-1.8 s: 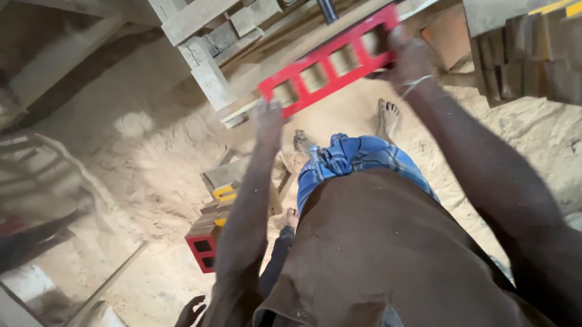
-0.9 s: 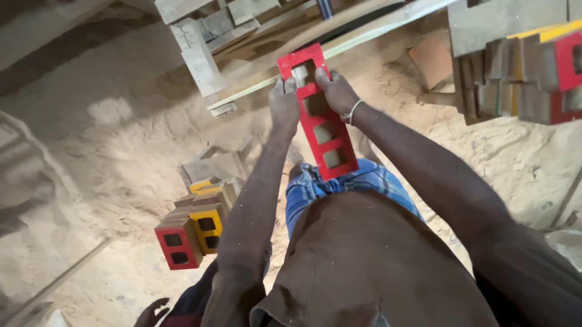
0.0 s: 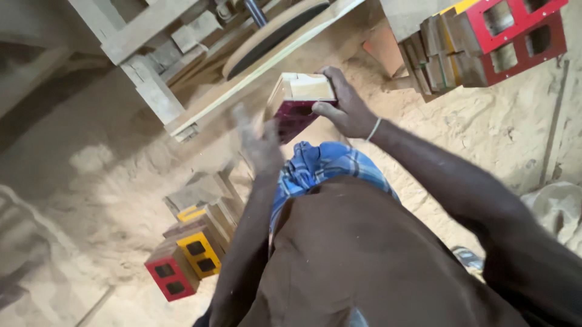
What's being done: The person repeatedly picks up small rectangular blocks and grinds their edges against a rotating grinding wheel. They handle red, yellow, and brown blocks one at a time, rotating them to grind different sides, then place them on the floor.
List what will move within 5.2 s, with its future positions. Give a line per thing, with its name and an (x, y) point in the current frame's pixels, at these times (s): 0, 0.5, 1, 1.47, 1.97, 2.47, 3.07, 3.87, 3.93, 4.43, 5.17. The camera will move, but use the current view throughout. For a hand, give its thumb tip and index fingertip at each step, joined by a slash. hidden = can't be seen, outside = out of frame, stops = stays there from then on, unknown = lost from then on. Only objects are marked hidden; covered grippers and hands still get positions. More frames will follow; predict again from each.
long red four-hole block: (300, 102) (237, 98) (326, 39) (483, 24) (534, 31) (576, 36) outside hidden hidden hidden hidden
red two-hole block: (171, 277) (171, 277) (171, 277) (171, 277) (171, 277) (124, 312) (460, 141) (376, 74) (368, 73) (335, 51) (354, 49)
left hand: (274, 130)/(260, 117) (200, 133)/(202, 133) (274, 75)/(273, 76) (379, 165)/(380, 143) (302, 158)/(294, 154) (207, 247)/(186, 247) (343, 178)/(323, 147) (347, 86)/(340, 73) (337, 78)/(336, 71) (319, 48)/(317, 50) (329, 84)/(318, 58)
right hand: (319, 108)/(322, 77) (292, 63)/(286, 71) (393, 5)/(379, 5) (477, 42)/(495, 19) unknown

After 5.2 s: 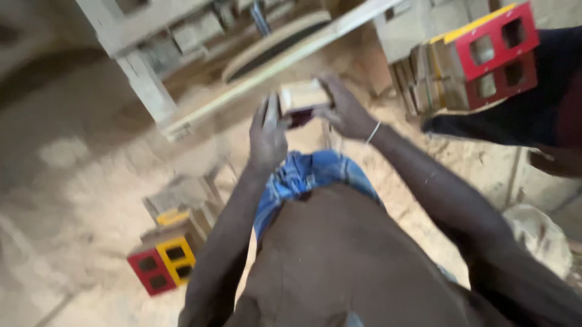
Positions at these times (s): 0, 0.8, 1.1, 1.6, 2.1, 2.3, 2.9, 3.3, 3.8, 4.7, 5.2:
red two-hole block: (303, 102) (277, 87) (269, 88) (307, 69) (313, 124) (352, 128) (334, 136) (337, 132) (300, 92) (342, 88) (278, 93)
left hand: (288, 118)/(278, 95) (253, 121)/(249, 111) (245, 103)/(247, 100) (284, 84)/(285, 88) (304, 136)/(304, 121) (339, 124)/(338, 111) (325, 139)/(317, 119) (329, 135)/(304, 116) (286, 87)/(289, 90) (316, 94)/(309, 75) (259, 106)/(259, 105)
right hand: (325, 113)/(328, 81) (308, 77)/(305, 75) (297, 76)/(291, 82) (336, 53)/(326, 61) (358, 117)/(362, 98) (375, 137)/(376, 110) (358, 144)/(358, 116) (364, 132)/(351, 122) (308, 71)/(308, 83) (353, 90)/(359, 59) (313, 76)/(307, 83)

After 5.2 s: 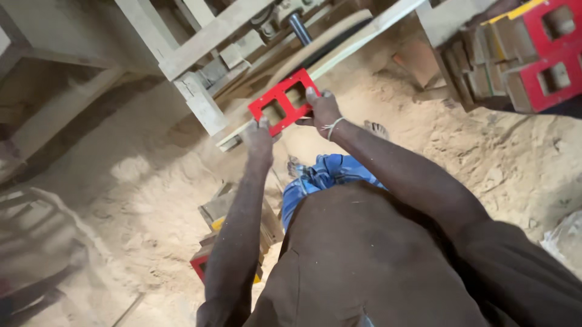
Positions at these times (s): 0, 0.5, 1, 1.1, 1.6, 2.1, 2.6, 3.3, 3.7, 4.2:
red two-hole block: (285, 102) (316, 67) (330, 83) (314, 87) (286, 48) (304, 71) (302, 79) (393, 79) (496, 78) (520, 49)
left hand: (266, 116)/(267, 114) (303, 92)/(304, 93) (311, 109)/(292, 92) (300, 114)/(279, 99) (281, 84)/(278, 80) (306, 99)/(288, 90) (285, 95)/(282, 94) (348, 118)/(327, 94) (401, 131)/(379, 99) (318, 188)/(307, 171)
right hand: (311, 84)/(308, 91) (350, 58)/(343, 68) (367, 69)/(350, 71) (354, 80)/(340, 78) (332, 44)/(326, 48) (352, 58)/(350, 50) (321, 57)/(321, 75) (398, 83)/(389, 68) (442, 109)/(442, 99) (504, 57)/(502, 60)

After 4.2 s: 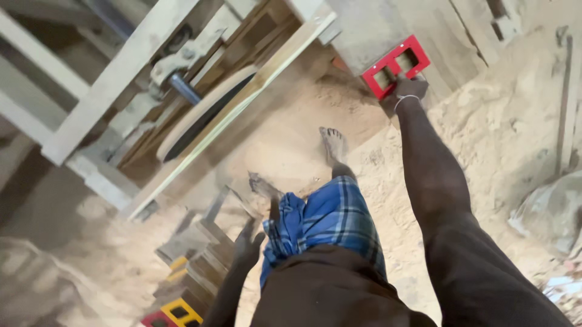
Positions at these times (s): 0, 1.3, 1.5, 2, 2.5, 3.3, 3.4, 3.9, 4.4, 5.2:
red two-hole block: (396, 67) (305, 54) stops
yellow two-hole block: (182, 313) (208, 224) (202, 149) (206, 125) (195, 142) (209, 117) (215, 108) (207, 119) (208, 134) (202, 127)
left hand: (267, 232)/(255, 216) (211, 226)/(185, 226) (192, 154)/(196, 145) (203, 120)/(206, 123) (196, 141)/(186, 128) (202, 137)/(202, 134) (208, 128)/(209, 126) (201, 140)/(182, 127) (196, 130)/(200, 127) (197, 143)/(177, 129)
right hand: (402, 63)/(402, 65) (233, 204)/(222, 186) (208, 133)/(209, 132) (210, 99)/(215, 110) (202, 125)/(205, 107) (224, 94)/(231, 99) (230, 85)/(236, 91) (220, 114)/(223, 82) (208, 116)/(222, 123) (213, 130)/(209, 98)

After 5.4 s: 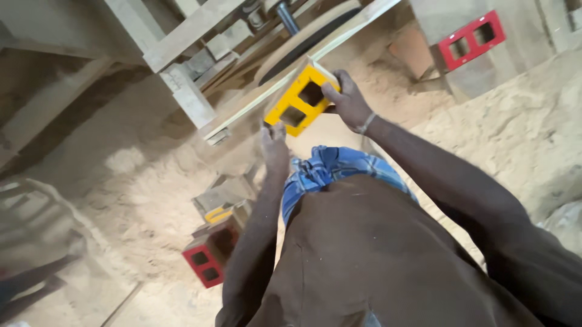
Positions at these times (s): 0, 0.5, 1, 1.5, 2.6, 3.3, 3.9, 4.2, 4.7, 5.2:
yellow two-hole block: (301, 98) (304, 88) (337, 53) (290, 64) (499, 108) (500, 71) stops
red two-hole block: (204, 264) (204, 264) (204, 264) (204, 264) (204, 264) (204, 264) (204, 264) (195, 273) (317, 132) (311, 89)
left hand: (278, 118)/(257, 114) (285, 105)/(285, 101) (314, 79)/(309, 75) (270, 93)/(271, 88) (307, 179)/(299, 176) (308, 213)/(295, 206) (243, 238)/(226, 236) (214, 262)/(179, 265) (297, 135)/(294, 123) (297, 86)/(297, 92)
right hand: (321, 84)/(323, 75) (329, 70)/(327, 78) (371, 39)/(353, 50) (321, 48)/(319, 52) (487, 102)/(498, 116) (469, 76)/(513, 97) (437, 134)/(467, 119) (372, 161)/(376, 147) (328, 117)/(325, 114) (318, 68)/(325, 80)

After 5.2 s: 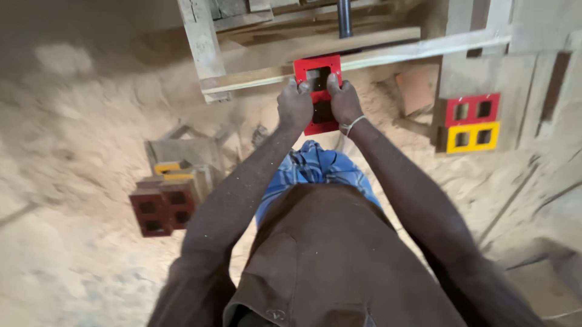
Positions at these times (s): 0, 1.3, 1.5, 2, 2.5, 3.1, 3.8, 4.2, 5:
red two-hole block: (319, 94) (331, 120) (330, 98) (338, 96) (346, 113) (315, 89) (373, 86) (325, 91) (359, 80)
left hand: (307, 84)/(303, 89) (321, 137)/(319, 107) (324, 97)/(324, 94) (331, 85)/(325, 84) (341, 111)/(337, 93) (292, 95)/(294, 91) (354, 105)/(350, 94) (320, 82)/(322, 79) (349, 68)/(346, 71)
right hand: (334, 76)/(332, 89) (351, 132)/(363, 103) (347, 85)/(341, 87) (353, 74)/(351, 87) (369, 99)/(380, 80) (352, 78)/(342, 83) (401, 88)/(397, 94) (345, 80)/(337, 88) (373, 68)/(367, 75)

